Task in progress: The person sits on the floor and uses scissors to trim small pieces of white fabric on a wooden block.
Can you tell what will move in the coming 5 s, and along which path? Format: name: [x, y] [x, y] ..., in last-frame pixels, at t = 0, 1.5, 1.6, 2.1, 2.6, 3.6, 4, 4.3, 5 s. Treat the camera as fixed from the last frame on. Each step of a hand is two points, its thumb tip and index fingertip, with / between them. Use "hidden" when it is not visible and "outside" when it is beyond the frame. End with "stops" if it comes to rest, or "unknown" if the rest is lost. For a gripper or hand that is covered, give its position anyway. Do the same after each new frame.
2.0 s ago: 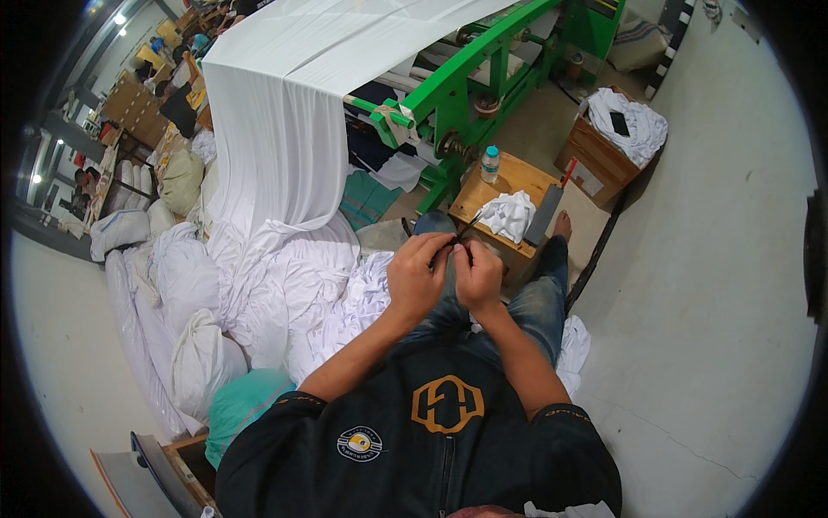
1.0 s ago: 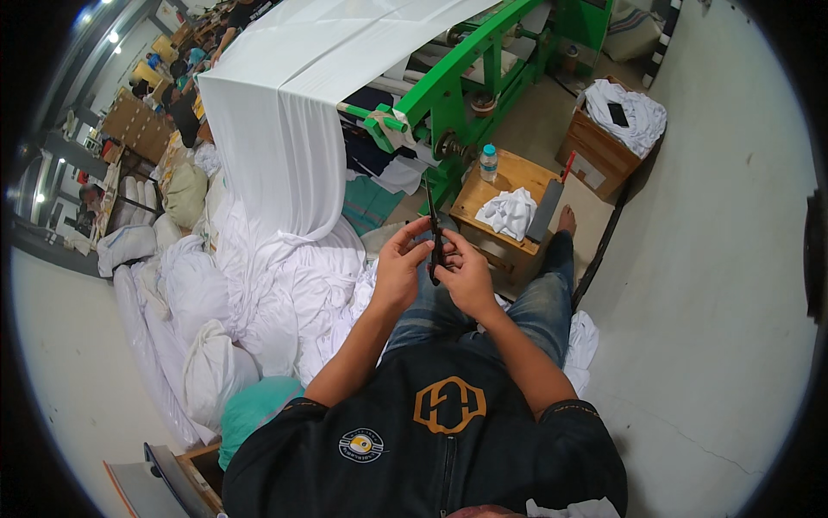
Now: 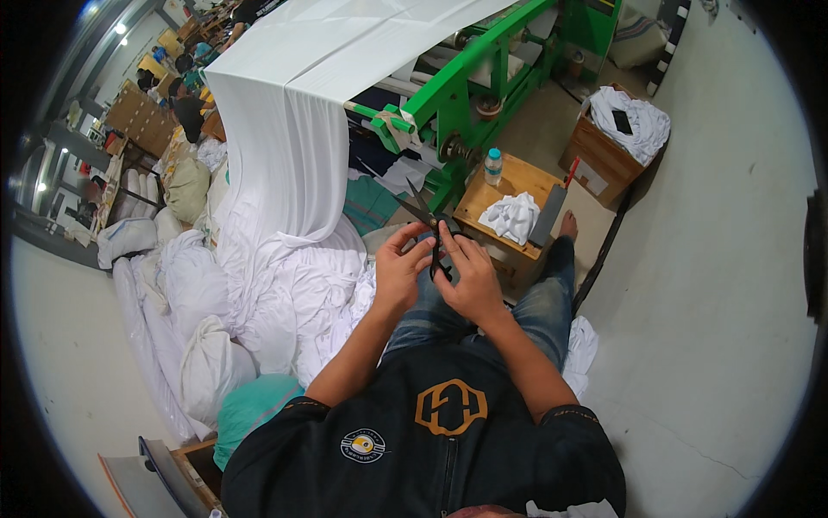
black scissors: [431, 225] [430, 236] [432, 238] [449, 254] [443, 252] [443, 250] [445, 252] [441, 250] [449, 230]
left hand: [432, 240]/[428, 225] [430, 241]/[429, 237] [433, 245]/[431, 240] [449, 259]/[449, 250] [443, 261]/[441, 249] [443, 258]/[442, 248] [442, 260]/[441, 253] [439, 260]/[437, 252] [438, 238]/[437, 232]
right hand: [440, 269]/[444, 222] [454, 256]/[454, 233] [454, 252]/[460, 236] [456, 257]/[458, 263] [450, 255]/[455, 259] [453, 257]/[453, 259] [449, 256]/[449, 262] [443, 257]/[448, 261] [430, 274]/[456, 235]

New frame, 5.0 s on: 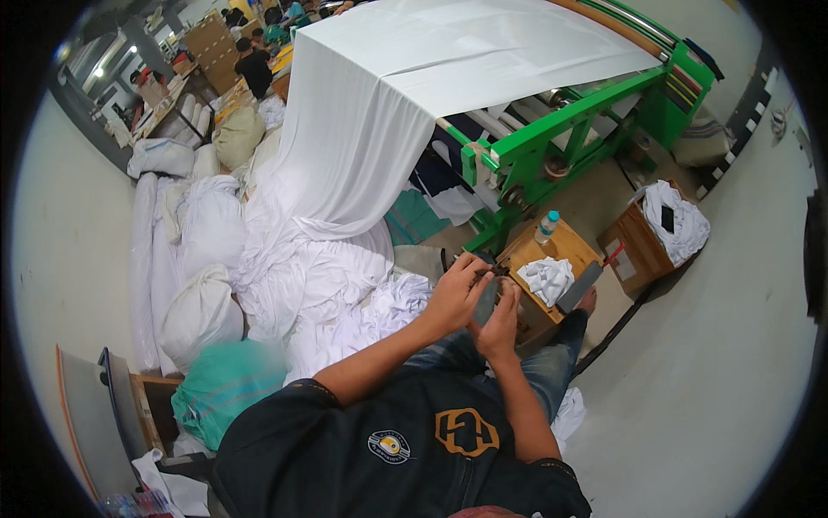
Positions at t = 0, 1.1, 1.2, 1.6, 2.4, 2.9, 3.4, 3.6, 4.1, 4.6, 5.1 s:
black scissors: [498, 273] [500, 327] [503, 325] [502, 307] [492, 290] [525, 298] [531, 318] [537, 335] [538, 328] [543, 327] [532, 325]
small white fabric piece: [547, 278] [547, 278] [547, 278] [547, 278] [547, 278] [547, 278] [547, 278] [558, 281] [530, 262] [549, 238] [521, 261]
long white fabric sheet: [356, 133] [374, 143] [374, 147] [371, 150] [357, 123] [373, 121] [380, 140] stops
left hand: [488, 277]/[488, 272] [395, 243]/[379, 235] [392, 239]/[372, 229] [386, 208]/[384, 203] [456, 121]/[452, 114] [448, 151]/[457, 131] [507, 252]/[511, 237] [543, 287]/[553, 274] [527, 240]/[525, 236] [537, 204]/[541, 203] [499, 239]/[497, 241]
right hand: [466, 307]/[501, 280] [478, 332]/[489, 322] [484, 331]/[492, 323] [478, 314]/[490, 307] [479, 298]/[486, 288] [509, 302]/[515, 298] [522, 317]/[523, 317] [529, 332]/[531, 332] [529, 326]/[530, 327] [533, 324]/[534, 326] [518, 328]/[523, 333]

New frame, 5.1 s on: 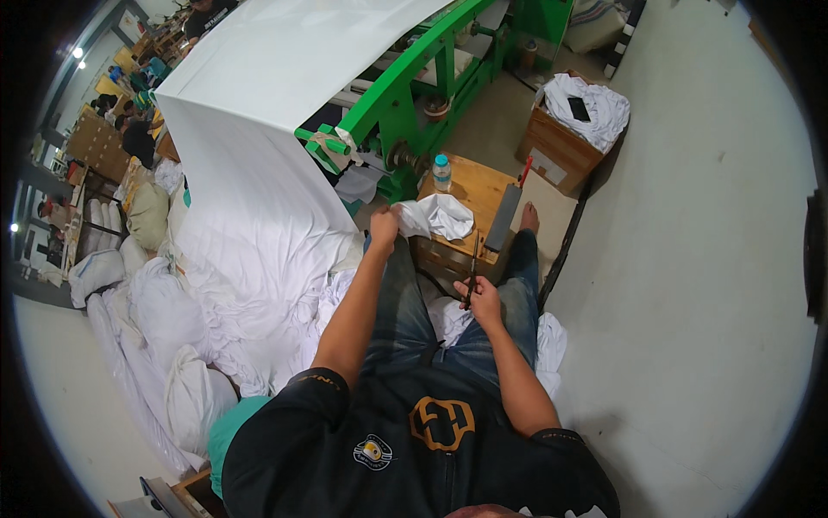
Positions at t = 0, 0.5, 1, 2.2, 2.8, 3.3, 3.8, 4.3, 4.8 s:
black scissors: [472, 275] [475, 273] [479, 276] [483, 276] [489, 282] [484, 260] [479, 250] [474, 241] [469, 232]
small white fabric piece: [435, 216] [434, 187] [454, 199] [455, 226] [440, 220] stops
left hand: [403, 206]/[404, 207] [403, 140]/[427, 138] [382, 187]/[395, 181] [428, 198]/[419, 187] [459, 242]/[446, 201] [454, 251]/[458, 207] [456, 250]/[445, 196] [453, 254]/[444, 198] [458, 241]/[441, 199]
right hand: [459, 283]/[467, 285] [464, 280]/[467, 286] [464, 283]/[468, 286] [464, 284]/[472, 285] [476, 294]/[481, 297] [474, 275]/[487, 277] [466, 260]/[484, 265] [460, 252]/[481, 257] [457, 242]/[474, 249]

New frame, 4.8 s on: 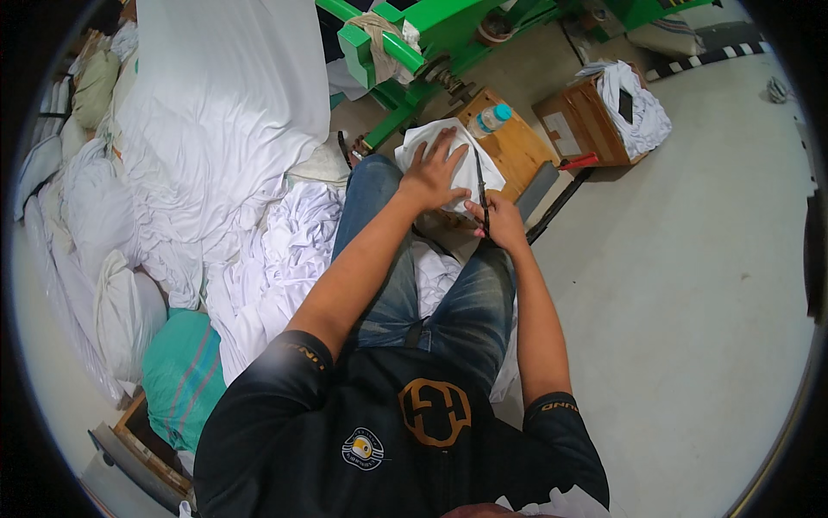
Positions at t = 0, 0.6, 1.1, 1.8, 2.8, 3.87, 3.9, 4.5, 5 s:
black scissors: [483, 194] [482, 229] [479, 209] [484, 196] [476, 212] [475, 189] [474, 189] [477, 183] [486, 241]
left hand: [463, 195]/[461, 140] [459, 200]/[468, 156] [459, 197]/[460, 147] [459, 197]/[459, 146] [459, 206]/[466, 149] [456, 201]/[456, 134] [457, 200]/[456, 133] [457, 199]/[455, 139] [461, 191]/[477, 160]
right hand: [467, 202]/[480, 214] [467, 240]/[481, 248] [460, 216]/[479, 212] [466, 203]/[484, 215] [457, 230]/[483, 223] [453, 202]/[484, 207] [453, 201]/[484, 206] [461, 198]/[479, 203] [472, 246]/[473, 259]

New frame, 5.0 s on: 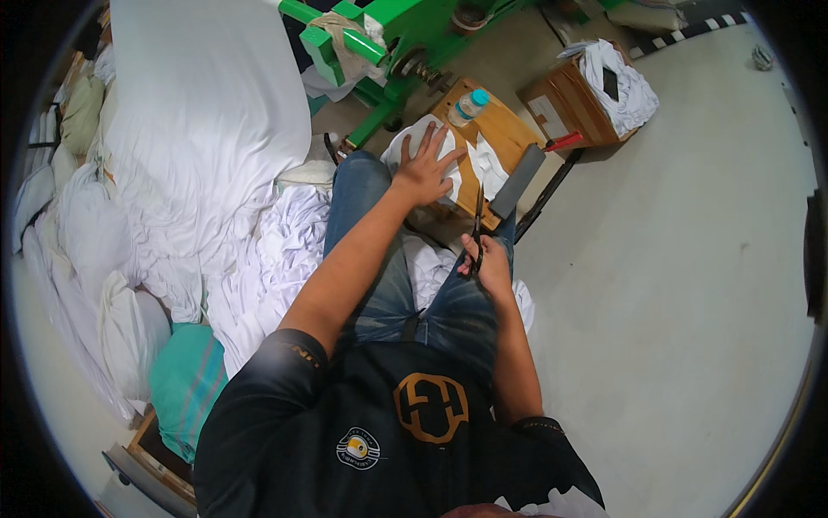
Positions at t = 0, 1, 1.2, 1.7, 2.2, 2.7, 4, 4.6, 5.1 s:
black scissors: [477, 229] [466, 201] [467, 195] [469, 198] [475, 227] [475, 226] [472, 189] [478, 212] [473, 226]
left hand: [448, 182]/[462, 149] [445, 186]/[456, 156] [447, 187]/[456, 157] [446, 185]/[456, 146] [445, 182]/[454, 148] [444, 186]/[457, 161] stops
right hand: [463, 235]/[466, 248] [449, 200]/[459, 215] [448, 198]/[458, 211] [453, 192]/[459, 210] [463, 222]/[460, 242] [460, 227]/[462, 245] [455, 188]/[463, 204] [463, 210]/[466, 227] [458, 228]/[463, 245]

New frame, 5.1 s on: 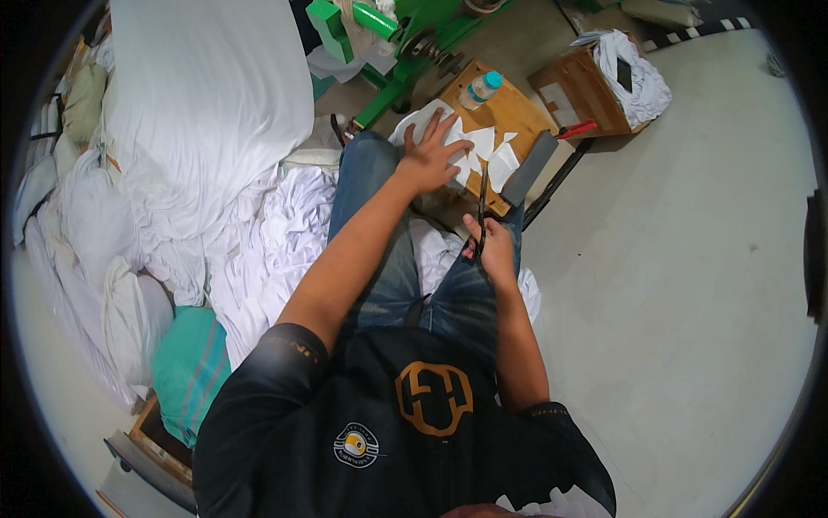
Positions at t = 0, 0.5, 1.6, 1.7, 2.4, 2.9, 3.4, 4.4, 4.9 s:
black scissors: [481, 211] [482, 177] [488, 166] [489, 165] [477, 194] [485, 192] [482, 172] [486, 161] [483, 158]
right hand: [466, 213]/[470, 230] [465, 178]/[473, 196] [472, 170]/[481, 186] [472, 168]/[482, 185] [468, 199]/[471, 215] [471, 195]/[476, 213] [466, 177]/[473, 192] [470, 166]/[480, 181] [469, 161]/[476, 180]

